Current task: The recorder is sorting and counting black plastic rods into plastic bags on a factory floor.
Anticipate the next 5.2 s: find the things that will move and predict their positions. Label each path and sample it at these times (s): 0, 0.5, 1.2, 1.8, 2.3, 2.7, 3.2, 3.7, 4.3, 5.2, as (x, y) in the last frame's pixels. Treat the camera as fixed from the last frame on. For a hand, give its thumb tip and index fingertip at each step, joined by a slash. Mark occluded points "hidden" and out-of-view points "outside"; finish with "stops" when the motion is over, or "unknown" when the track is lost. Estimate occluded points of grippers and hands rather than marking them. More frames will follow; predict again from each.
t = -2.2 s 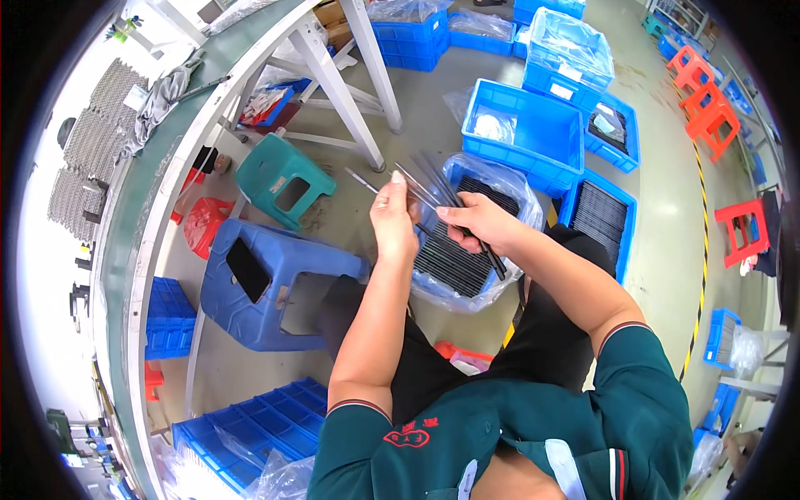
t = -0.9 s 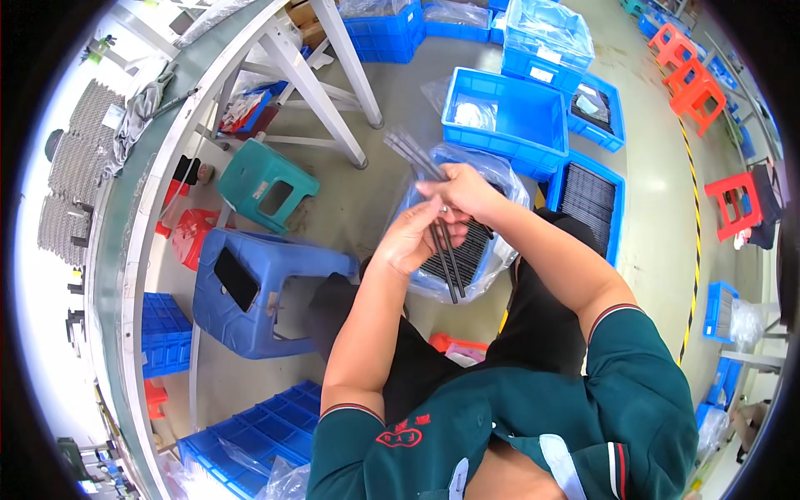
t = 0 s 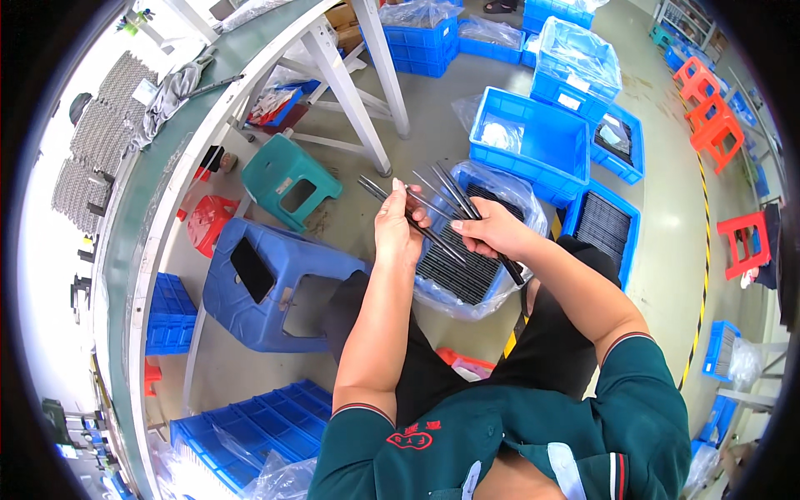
bunch of black plastic rods: (478, 221) (479, 221) (477, 180) (459, 186) (477, 208) (477, 225) (474, 224) (471, 194) (500, 170) (479, 229)
bunch of black plastic rods: (411, 220) (431, 217) (454, 242) (460, 254) (419, 227) (416, 221) (425, 219) (448, 246) (449, 245) (412, 224)
left hand: (395, 180)/(411, 191) (433, 184)/(445, 204) (459, 206)/(468, 228) (451, 205)/(464, 229) (401, 187)/(419, 200) (392, 183)/(413, 188) (424, 185)/(439, 197) (437, 195)/(449, 215) (447, 205)/(460, 227) (385, 182)/(405, 191)
right hand: (455, 223)/(465, 226) (452, 204)/(461, 219) (457, 181)/(467, 191) (448, 193)/(462, 207) (462, 200)/(469, 205) (457, 223)/(467, 227) (448, 210)/(455, 221) (449, 189)/(459, 198) (485, 151)/(491, 167) (454, 225)/(461, 223)

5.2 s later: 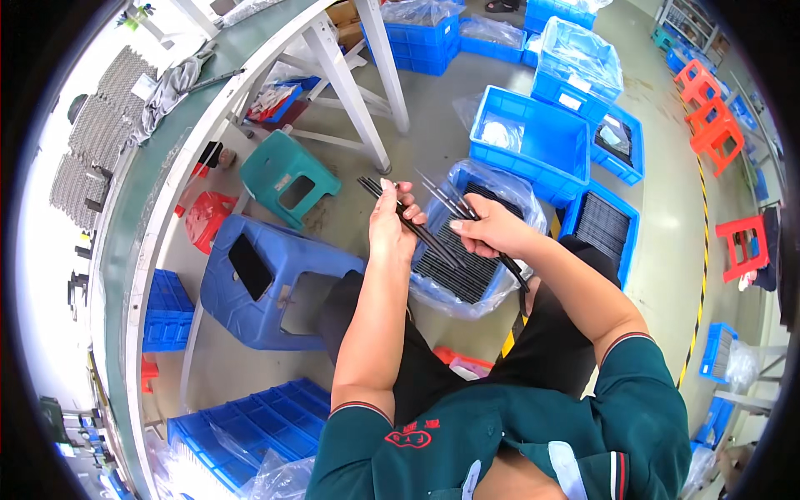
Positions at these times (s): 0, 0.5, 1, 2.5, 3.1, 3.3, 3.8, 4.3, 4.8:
bunch of black plastic rods: (479, 227) (484, 233) (482, 229) (471, 200) (480, 238) (481, 241) (491, 220) (506, 178) (480, 195)
bunch of black plastic rods: (411, 222) (421, 224) (437, 228) (441, 245) (414, 222) (422, 223) (435, 238) (455, 257) (453, 244)
left hand: (384, 180)/(405, 189) (396, 179)/(416, 190) (433, 186)/(445, 204) (431, 192)/(445, 213) (388, 180)/(408, 190) (412, 184)/(428, 198) (424, 188)/(434, 208) (463, 210)/(465, 236) (441, 199)/(458, 219)
right hand: (454, 223)/(461, 222) (456, 216)/(460, 218) (449, 203)/(455, 210) (448, 184)/(454, 199) (452, 220)/(456, 224) (450, 212)/(454, 221) (451, 180)/(451, 193) (489, 131)/(492, 146) (449, 180)/(463, 195)

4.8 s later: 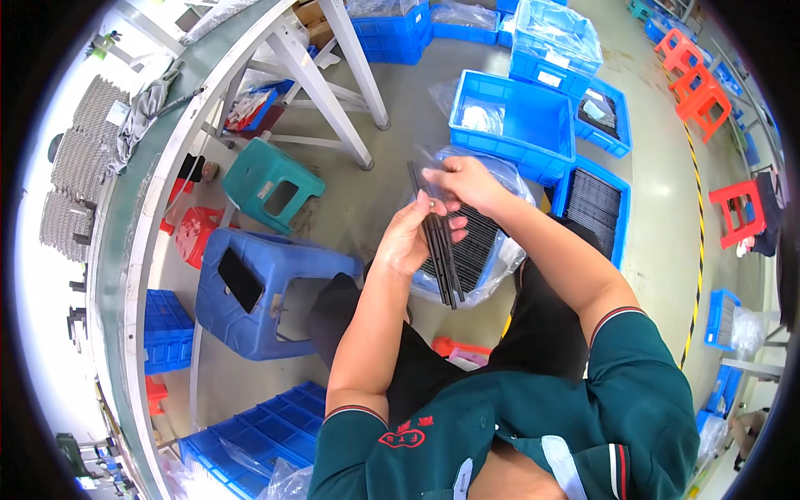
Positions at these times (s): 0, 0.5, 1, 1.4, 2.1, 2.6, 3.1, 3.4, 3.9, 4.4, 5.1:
bunch of black plastic rods: (460, 184) (460, 219) (460, 229) hidden hidden hidden hidden hidden hidden hidden hidden
bunch of black plastic rods: (436, 237) (401, 225) (410, 224) (420, 232) (434, 242) (446, 191) (470, 177) (469, 205) (477, 209) hidden hidden
small metal ring gauge: hidden hidden hidden hidden hidden (430, 178) (358, 210) (351, 216) (349, 223) (353, 224) (357, 221)
left hand: (418, 193)/(438, 211) (370, 183)/(391, 189) (385, 182)/(407, 187) (408, 186)/(422, 197) (428, 198)/(441, 219) (409, 171)/(426, 184) (339, 204)/(366, 217) (333, 207)/(363, 224) (324, 213)/(361, 231) (329, 214)/(366, 232) (336, 211)/(371, 230)
right hand: (426, 172)/(442, 186) (436, 200)/(417, 179) (433, 212)/(418, 184) (425, 176)/(427, 181) (459, 128)/(464, 149) (420, 133)/(422, 158) (442, 169)/(454, 172) (449, 204)/(464, 201) (460, 213)/(470, 200) (465, 220)/(471, 203) (469, 223)/(473, 212)

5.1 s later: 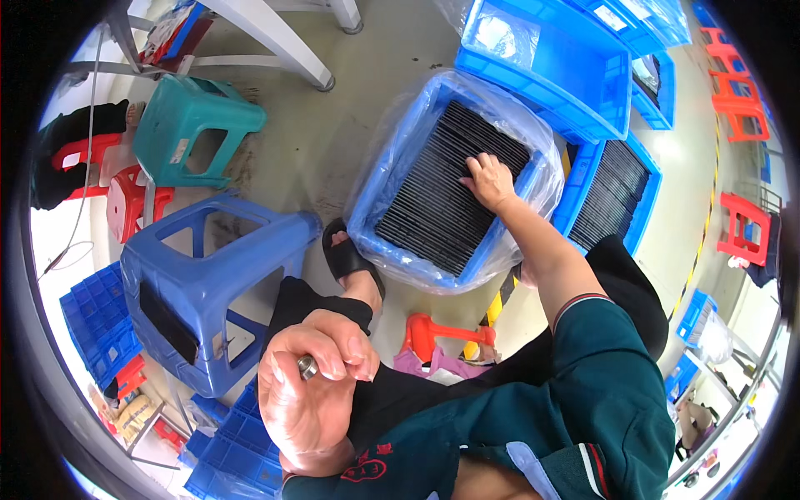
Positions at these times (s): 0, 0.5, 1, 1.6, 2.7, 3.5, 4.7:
handful of black plastic rods: hidden hidden hidden hidden (590, 233) (594, 230) (487, 343)
small metal ring gauge: (306, 365) (312, 367) (311, 377) (423, 291) (459, 218) (450, 223) (295, 229)
left hand: (259, 360)/(335, 371) (268, 353)/(336, 380) (265, 371)/(343, 378) (388, 274)/(433, 300) (451, 200)/(461, 225) (438, 203)/(453, 230) (267, 226)/(320, 227)
right hand: (469, 174)/(477, 161) (503, 145)/(505, 138) (502, 144)/(503, 138) (619, 142)/(621, 137) (588, 240)/(592, 226) (593, 234)/(596, 229) (442, 346)/(461, 340)

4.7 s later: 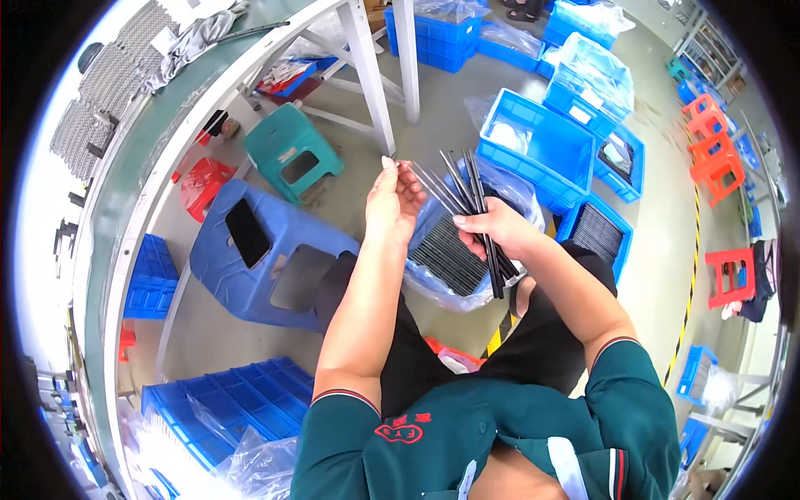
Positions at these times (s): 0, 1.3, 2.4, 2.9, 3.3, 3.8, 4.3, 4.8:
handful of black plastic rods: (480, 225) (482, 221) (501, 165) (492, 186) (485, 210) (481, 217) stops
single black plastic rod: hidden (437, 187) (466, 239) (463, 245) (407, 215) (413, 201) (418, 199) (405, 184)
left hand: (385, 158)/(406, 167) (424, 164)/(435, 178) (478, 205)/(478, 227) (466, 196)/(473, 213) (410, 173)/(420, 187) (394, 164)/(413, 169) (409, 163)/(423, 174) (410, 158)/(418, 174)
right hand: (456, 219)/(466, 230) (454, 205)/(459, 216) (485, 147)/(493, 161) (472, 158)/(482, 178) (459, 194)/(462, 198) (451, 213)/(459, 215) stops

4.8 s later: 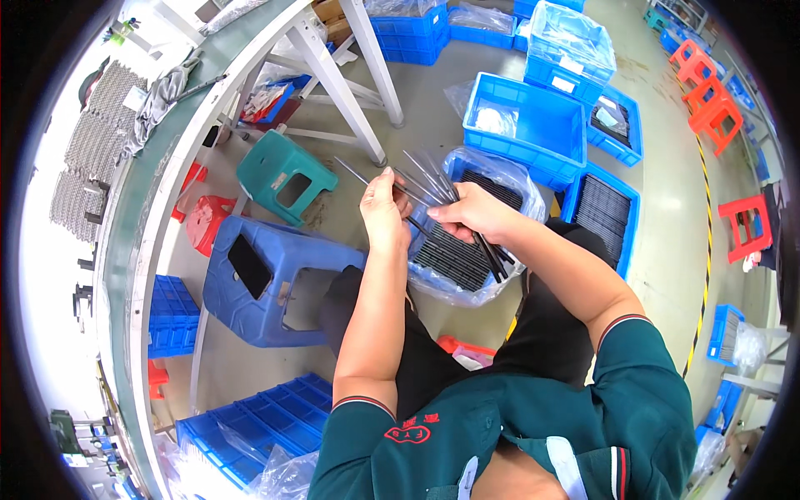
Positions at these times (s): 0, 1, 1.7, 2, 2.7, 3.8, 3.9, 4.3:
handful of black plastic rods: (466, 215) (473, 180) (467, 174) (484, 155) (470, 172) (472, 160) (479, 158) (509, 135)
single black plastic rod: (385, 196) (421, 218) (444, 220) (443, 231) (436, 219) (443, 226) (448, 229) (446, 237)
left hand: (385, 169)/(396, 183) (400, 174)/(416, 191) (438, 182)/(453, 201) (449, 198)/(457, 215) (443, 190)/(450, 211) (441, 182)/(458, 202) (452, 191)/(461, 212) (445, 201)/(455, 225)
right hand: (431, 212)/(444, 217) (443, 172)/(450, 178) (440, 168)/(446, 174) (459, 142)/(464, 154) (446, 155)/(446, 167) (447, 144)/(454, 159) (458, 131)/(464, 145) (485, 120)/(491, 136)

